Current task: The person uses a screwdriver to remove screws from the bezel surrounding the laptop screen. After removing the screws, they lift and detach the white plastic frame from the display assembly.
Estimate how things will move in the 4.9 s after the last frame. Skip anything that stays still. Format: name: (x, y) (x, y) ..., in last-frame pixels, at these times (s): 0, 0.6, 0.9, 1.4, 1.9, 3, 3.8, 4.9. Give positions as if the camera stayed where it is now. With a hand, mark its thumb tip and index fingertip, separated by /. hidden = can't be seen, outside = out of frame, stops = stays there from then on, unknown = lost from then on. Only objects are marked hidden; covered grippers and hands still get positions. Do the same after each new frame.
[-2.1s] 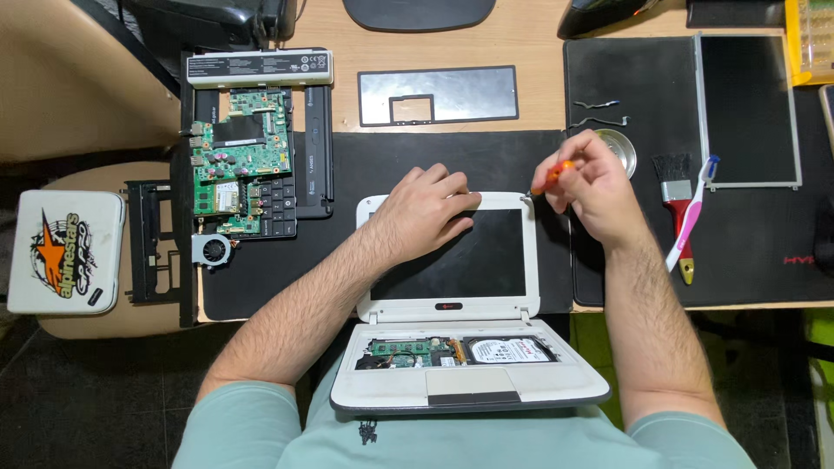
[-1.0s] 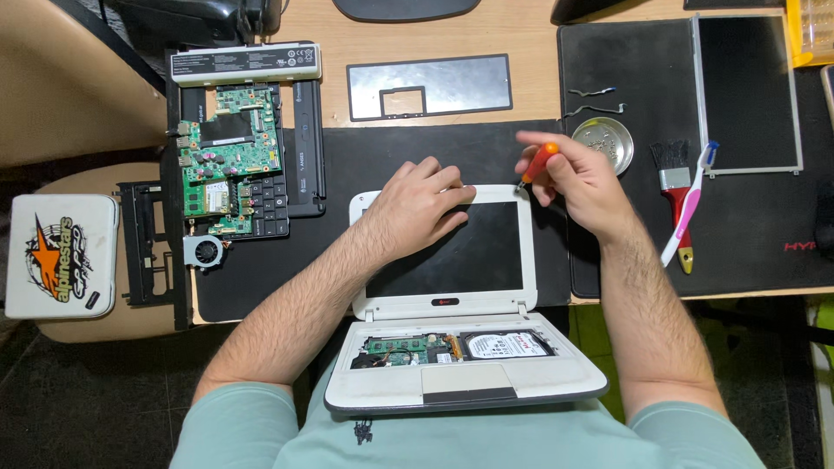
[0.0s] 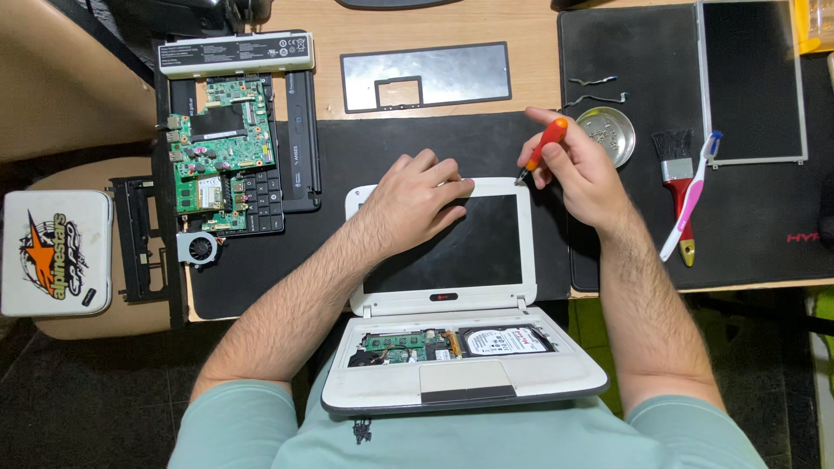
red and orange screwdriver: (543, 146) (539, 155) (540, 156) (572, 137) (659, 101) (354, 155) (337, 179) (338, 173)
left hand: (463, 209)/(466, 190) (463, 209)/(464, 190) (462, 209)/(464, 190) (461, 209)/(463, 190) (461, 206)/(462, 193) (361, 233)/(352, 213) stops
right hand: (547, 142)/(529, 112) (533, 170)/(522, 136) (529, 163)/(525, 144) (585, 130)/(570, 108) (637, 97)/(647, 100) (343, 174)/(351, 148) (323, 189)/(319, 166) (337, 163)/(309, 165)

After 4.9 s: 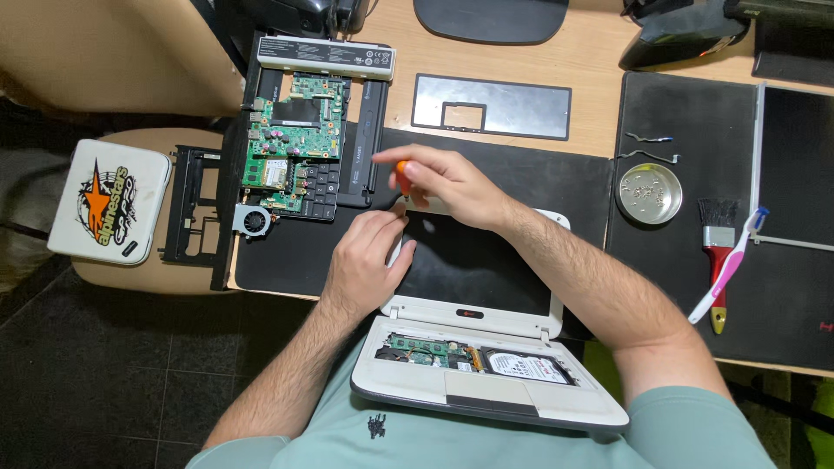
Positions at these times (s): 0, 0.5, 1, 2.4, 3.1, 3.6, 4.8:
red and orange screwdriver: (404, 177) (408, 185) (407, 178) (412, 173) (418, 165) (421, 163) (427, 161)
right hand: (406, 167)/(379, 165) (403, 166)/(392, 169) (412, 158)/(395, 157) (408, 165)/(402, 155) (430, 138)/(405, 152) (440, 133)/(410, 150) (450, 127)/(419, 147)

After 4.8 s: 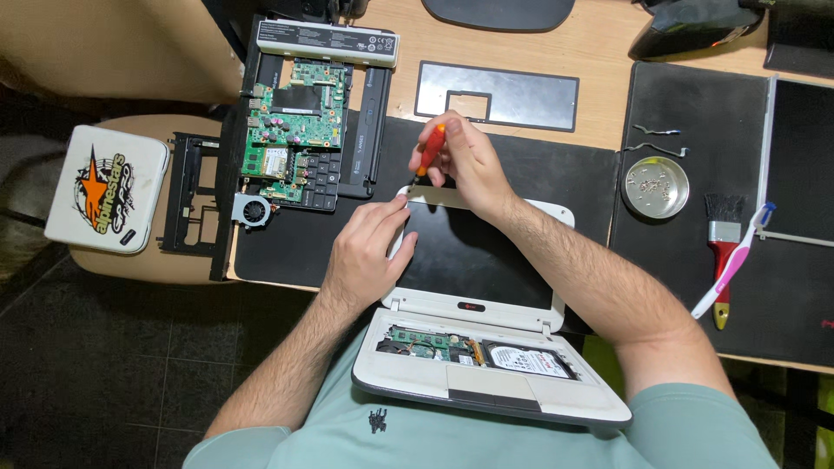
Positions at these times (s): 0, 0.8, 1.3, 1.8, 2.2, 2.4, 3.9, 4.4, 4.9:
red and orange screwdriver: (430, 151) (741, 175) (663, 182) (416, 274) (414, 283) hidden (392, 297) (402, 308) (400, 306)
left hand: (415, 231)/(409, 211) (384, 268)/(386, 245) (377, 280)/(391, 252) (397, 292)/(394, 252) stops
right hand: (454, 117)/(422, 137) (701, 165)/(715, 173) (625, 177)/(637, 178) (410, 287)/(404, 265) (406, 298)/(400, 277) (391, 308)/(387, 302) (387, 303)/(374, 312) (395, 332)/(390, 310) (384, 304)/(382, 316)

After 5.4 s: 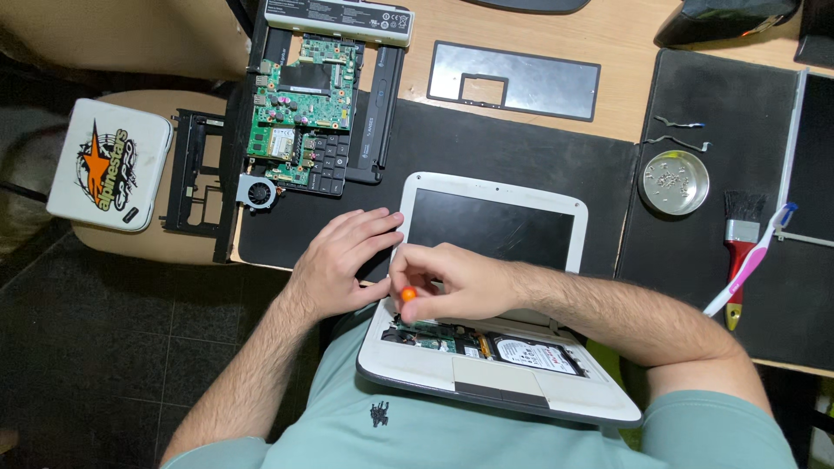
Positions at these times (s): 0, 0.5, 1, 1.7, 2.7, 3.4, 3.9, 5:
red and orange screwdriver: (408, 293) (408, 294) (407, 295) (409, 259) (791, 155) (716, 156) (717, 157) (648, 194)
left hand: (400, 276)/(403, 237) (401, 276)/(403, 237) (400, 276)/(403, 236) (405, 277)/(404, 237) (409, 243)/(410, 235) (532, 196)/(523, 196) (531, 206)/(533, 194) (532, 205)/(534, 194)
right hand: (401, 316)/(395, 296) (393, 303)/(391, 315) (401, 323)/(393, 296) (414, 236)/(394, 260) (755, 151)/(778, 152) (644, 198)/(694, 156) (689, 164)/(676, 167) (612, 191)/(657, 185)

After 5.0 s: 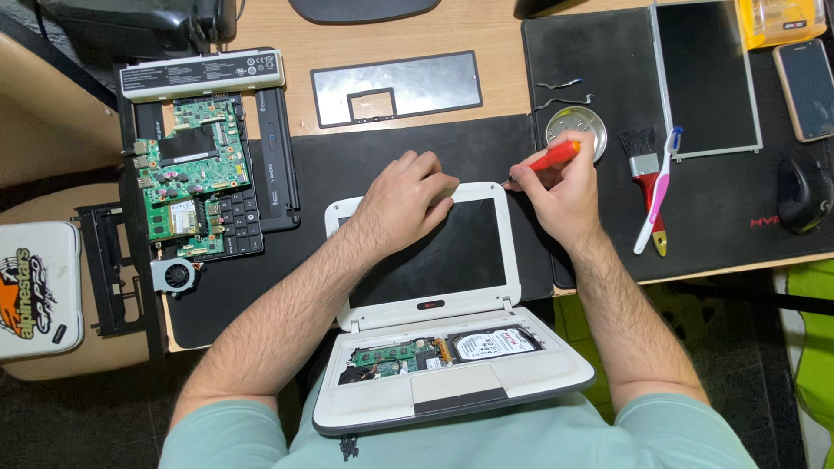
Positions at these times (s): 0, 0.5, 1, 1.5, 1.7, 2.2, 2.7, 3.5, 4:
red and orange screwdriver: (547, 159) (547, 159) (533, 166) (524, 167) (528, 167) (537, 169) (550, 158) (554, 155) (496, 144)
left hand: (450, 199)/(449, 188) (450, 199)/(449, 187) (449, 199)/(451, 185) (452, 202)/(451, 184) (459, 206)/(455, 181) (483, 182)/(483, 181) (482, 198)/(486, 179) (467, 199)/(474, 174) (447, 202)/(441, 183)
right hand: (516, 165)/(552, 148) (513, 165)/(550, 148) (509, 176)/(536, 146) (509, 176)/(526, 147) (508, 176)/(531, 140) (512, 176)/(546, 145) (518, 170)/(564, 122) (521, 166)/(571, 123) (474, 168)/(492, 114)

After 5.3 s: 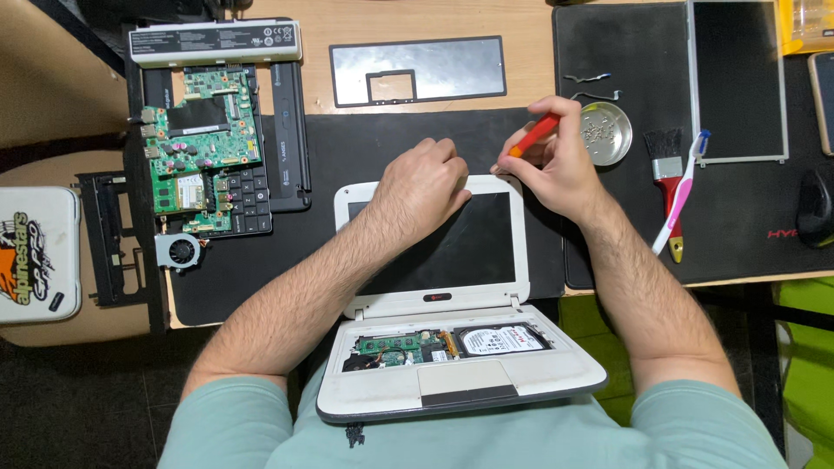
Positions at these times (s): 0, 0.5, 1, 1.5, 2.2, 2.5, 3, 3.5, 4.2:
red and orange screwdriver: (529, 138) (525, 145) (519, 129) (519, 129) (527, 128) (571, 144) (575, 187) (543, 198) (569, 193)
left hand: (463, 193)/(456, 180) (463, 194)/(456, 179) (480, 200)/(471, 181) (481, 185)/(473, 179) (493, 175)/(485, 177) (492, 186)/(480, 178) stops
right hand: (500, 160)/(530, 111) (500, 162)/(526, 121) (494, 157)/(512, 93) (495, 160)/(510, 93) (498, 158)/(520, 93) (534, 160)/(584, 105) (542, 195)/(599, 153) (530, 201)/(551, 185) (539, 190)/(589, 173)

